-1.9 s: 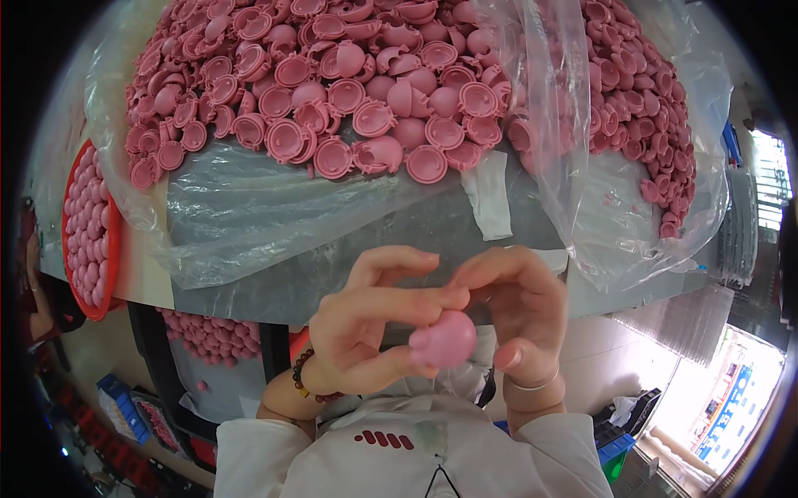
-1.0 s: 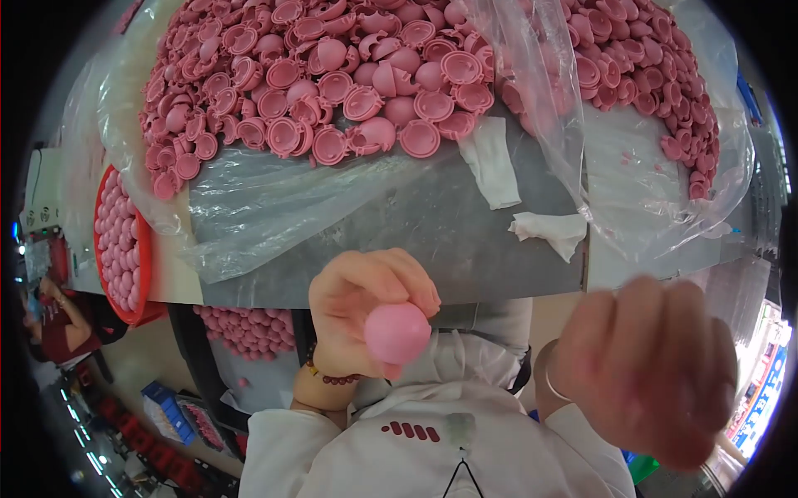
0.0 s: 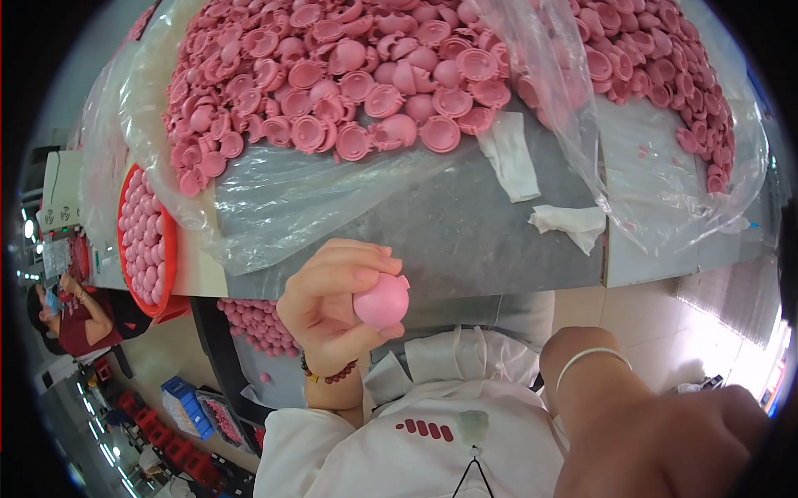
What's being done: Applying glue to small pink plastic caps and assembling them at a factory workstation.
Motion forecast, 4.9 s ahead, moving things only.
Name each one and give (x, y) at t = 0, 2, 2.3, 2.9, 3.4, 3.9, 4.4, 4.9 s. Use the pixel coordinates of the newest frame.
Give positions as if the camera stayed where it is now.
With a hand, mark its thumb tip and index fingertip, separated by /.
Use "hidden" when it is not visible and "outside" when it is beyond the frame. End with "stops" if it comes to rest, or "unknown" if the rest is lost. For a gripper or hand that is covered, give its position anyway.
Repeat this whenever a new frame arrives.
pink plastic ball: (382, 301) (406, 301) (138, 269) hidden hidden hidden hidden hidden
left hand: (407, 330)/(368, 282) (386, 314)/(362, 275) (142, 265)/(132, 257) (145, 216)/(133, 193) (135, 242)/(110, 205) (445, 481)/(544, 403) (377, 490)/(460, 471) (154, 293)/(156, 283)
right hand: (670, 485)/(675, 482) (574, 254)/(562, 245) (567, 247)/(556, 241) (565, 245)/(549, 240) (565, 246)/(547, 246) (569, 256)/(552, 250) (554, 244)/(541, 238) (570, 241)/(560, 238)

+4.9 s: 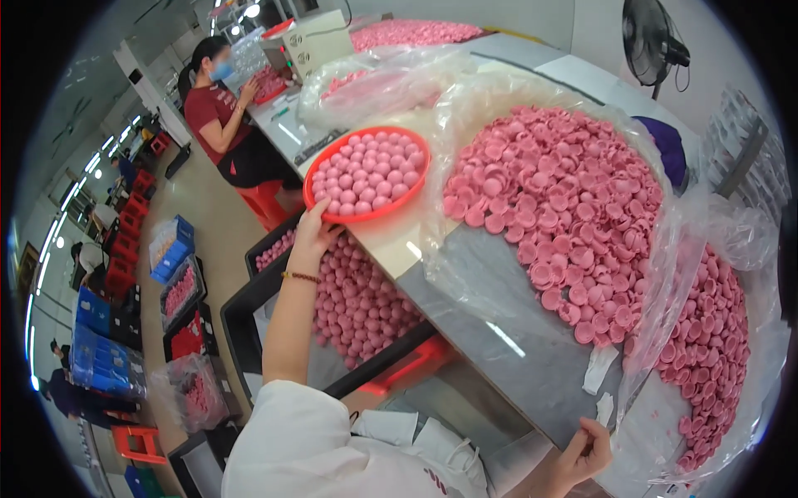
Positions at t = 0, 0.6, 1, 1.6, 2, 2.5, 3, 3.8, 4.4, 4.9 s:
round red tray: (368, 174) (272, 273) (277, 316) (280, 305) (258, 242) (368, 178) (370, 191) (371, 184) stops
batch of pink balls: (368, 173) (273, 272) (281, 315) (323, 306) hidden hidden hidden hidden hidden hidden
clear plastic bag of pink caps: (555, 218) (555, 218) (555, 218) (555, 218) (555, 218) (555, 218) (555, 218) (549, 212) (582, 221) (566, 223)
left hand: (322, 196)/(325, 192) (228, 302)/(231, 283) (249, 317)/(242, 295) (265, 272)/(266, 258) (206, 253)/(218, 238) (315, 238)/(316, 234) (372, 244)/(371, 232) (461, 130)/(444, 104) (574, 81)/(587, 72) (475, 114)/(472, 97)
right hand: (588, 431)/(585, 427) (596, 431)/(594, 423) (593, 430)/(591, 422) (593, 427)/(591, 419) (592, 431)/(591, 422) (588, 432)/(585, 426) (582, 428)/(579, 421) (573, 436)/(571, 428) (572, 434)/(571, 427) (567, 439)/(566, 428)

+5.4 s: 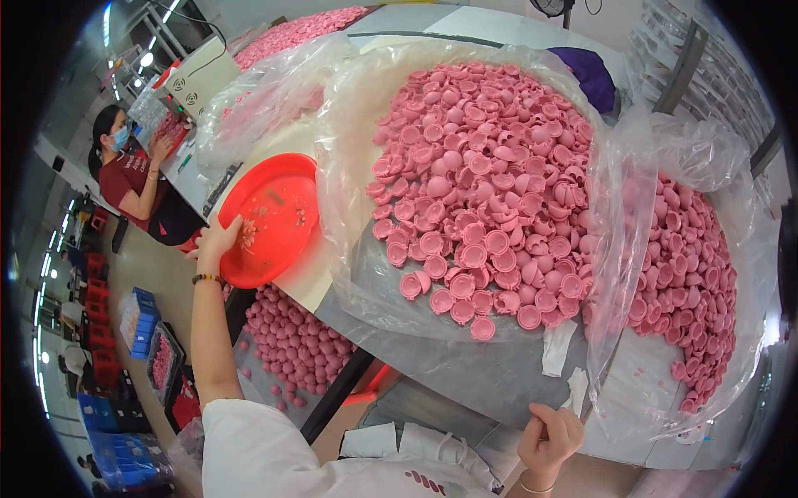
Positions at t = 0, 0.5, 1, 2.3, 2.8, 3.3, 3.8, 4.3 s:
round red tray: (268, 220) (293, 224) stops
left hand: (236, 214)/(213, 213) (247, 215)/(229, 195) outside/(502, 477) outside outside outside outside outside
right hand: (544, 416)/(538, 413) (546, 414)/(539, 408) (548, 411)/(540, 405) (517, 407)/(509, 400) stops

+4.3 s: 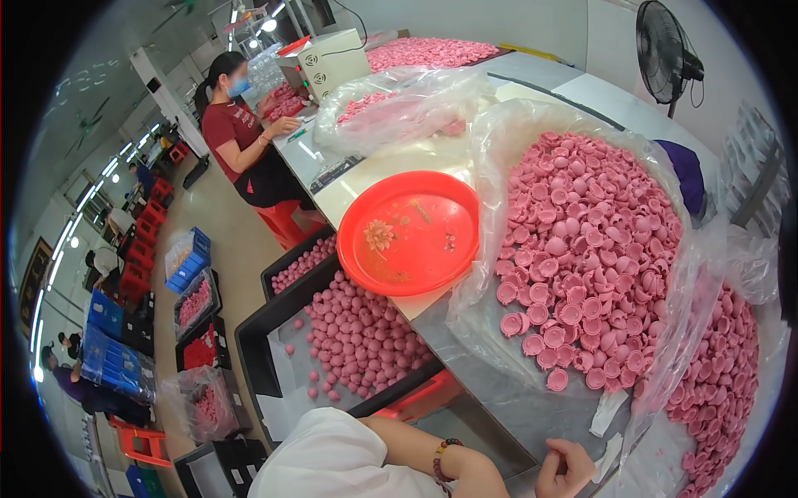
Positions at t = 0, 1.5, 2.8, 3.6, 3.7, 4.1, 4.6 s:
pink plastic cap: hidden hidden (553, 382) (569, 421) (571, 427) stops
glue bottle with blue nozzle: outside outside outside outside (631, 493) (626, 472) (617, 461)
left hand: outside (544, 329)/(549, 314) (550, 379)/(556, 374) (568, 427)/(579, 417) (568, 436)/(583, 417) (562, 441)/(583, 413) (563, 446)/(578, 415)
right hand: (561, 453)/(555, 443) (560, 451)/(554, 441) outside outside outside/(653, 470) (619, 494)/(619, 459) (599, 479)/(607, 451)

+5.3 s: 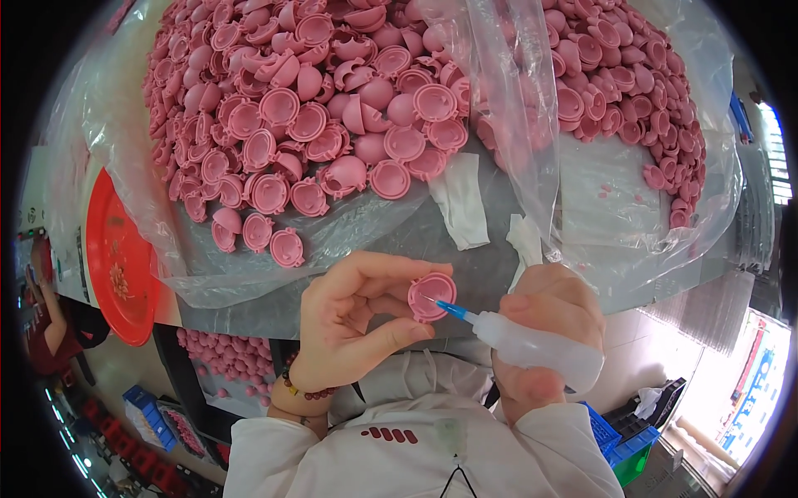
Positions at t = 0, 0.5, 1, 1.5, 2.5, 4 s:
pink plastic cap: (431, 296) (434, 298) (433, 295) (427, 293) (424, 291) (382, 285)
glue bottle with blue nozzle: (536, 349) (547, 350) (538, 344) (560, 347) (570, 347) (696, 263)
left hand: (435, 335)/(415, 267) (436, 333)/(415, 267) (429, 323)/(423, 269) (432, 321)/(420, 268) (433, 326)/(419, 272) (370, 324)/(371, 238)
right hand: (512, 398)/(512, 304) (509, 404)/(520, 303) (497, 395)/(512, 297) (585, 417)/(537, 314) (585, 399)/(545, 308) (688, 258)/(704, 263)

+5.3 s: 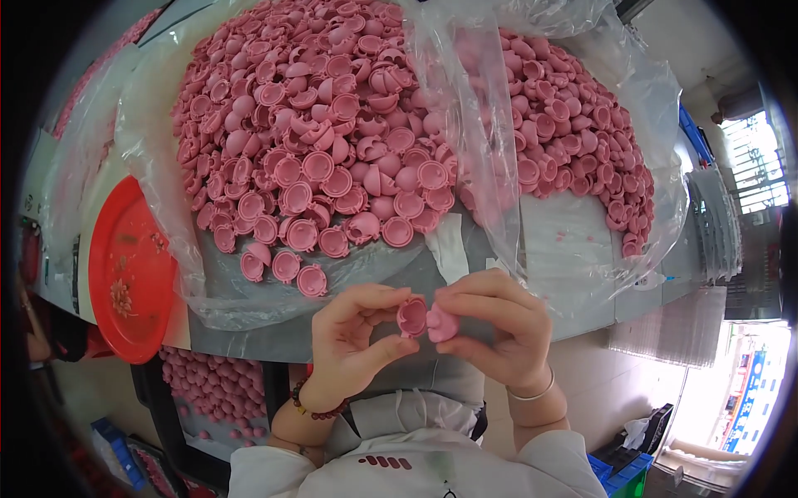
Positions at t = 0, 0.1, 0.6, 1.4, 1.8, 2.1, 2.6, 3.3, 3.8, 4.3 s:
pink plastic cap: (411, 317) (413, 325) (415, 323) (404, 328) (405, 335) (424, 365) (426, 356) (422, 362) (418, 340) (140, 294)
pink plastic cap: (441, 322) (429, 324) (426, 322) (416, 332) (414, 337) (432, 366) (433, 359) (421, 364) (417, 343) (142, 294)
glue bottle with blue nozzle: (651, 281) (651, 281) (651, 281) (651, 281) (651, 281) (651, 281) (651, 281) (651, 281) (655, 282) (621, 318)
left hand: (411, 346)/(398, 288) (416, 350)/(407, 297) (416, 350)/(410, 298) (410, 355)/(407, 308) (410, 366)/(408, 316) (428, 383)/(418, 345) (419, 406)/(417, 335) (421, 402)/(433, 342) (426, 377)/(427, 326) (157, 300)/(145, 284)
right hand: (446, 339)/(455, 295) (431, 347)/(435, 306) (427, 354)/(435, 305) (413, 328)/(419, 313) (423, 342)/(429, 323) (448, 401)/(419, 338) (419, 390)/(432, 335) (598, 369)/(626, 335) (643, 282)/(652, 277) (631, 325)/(626, 302)

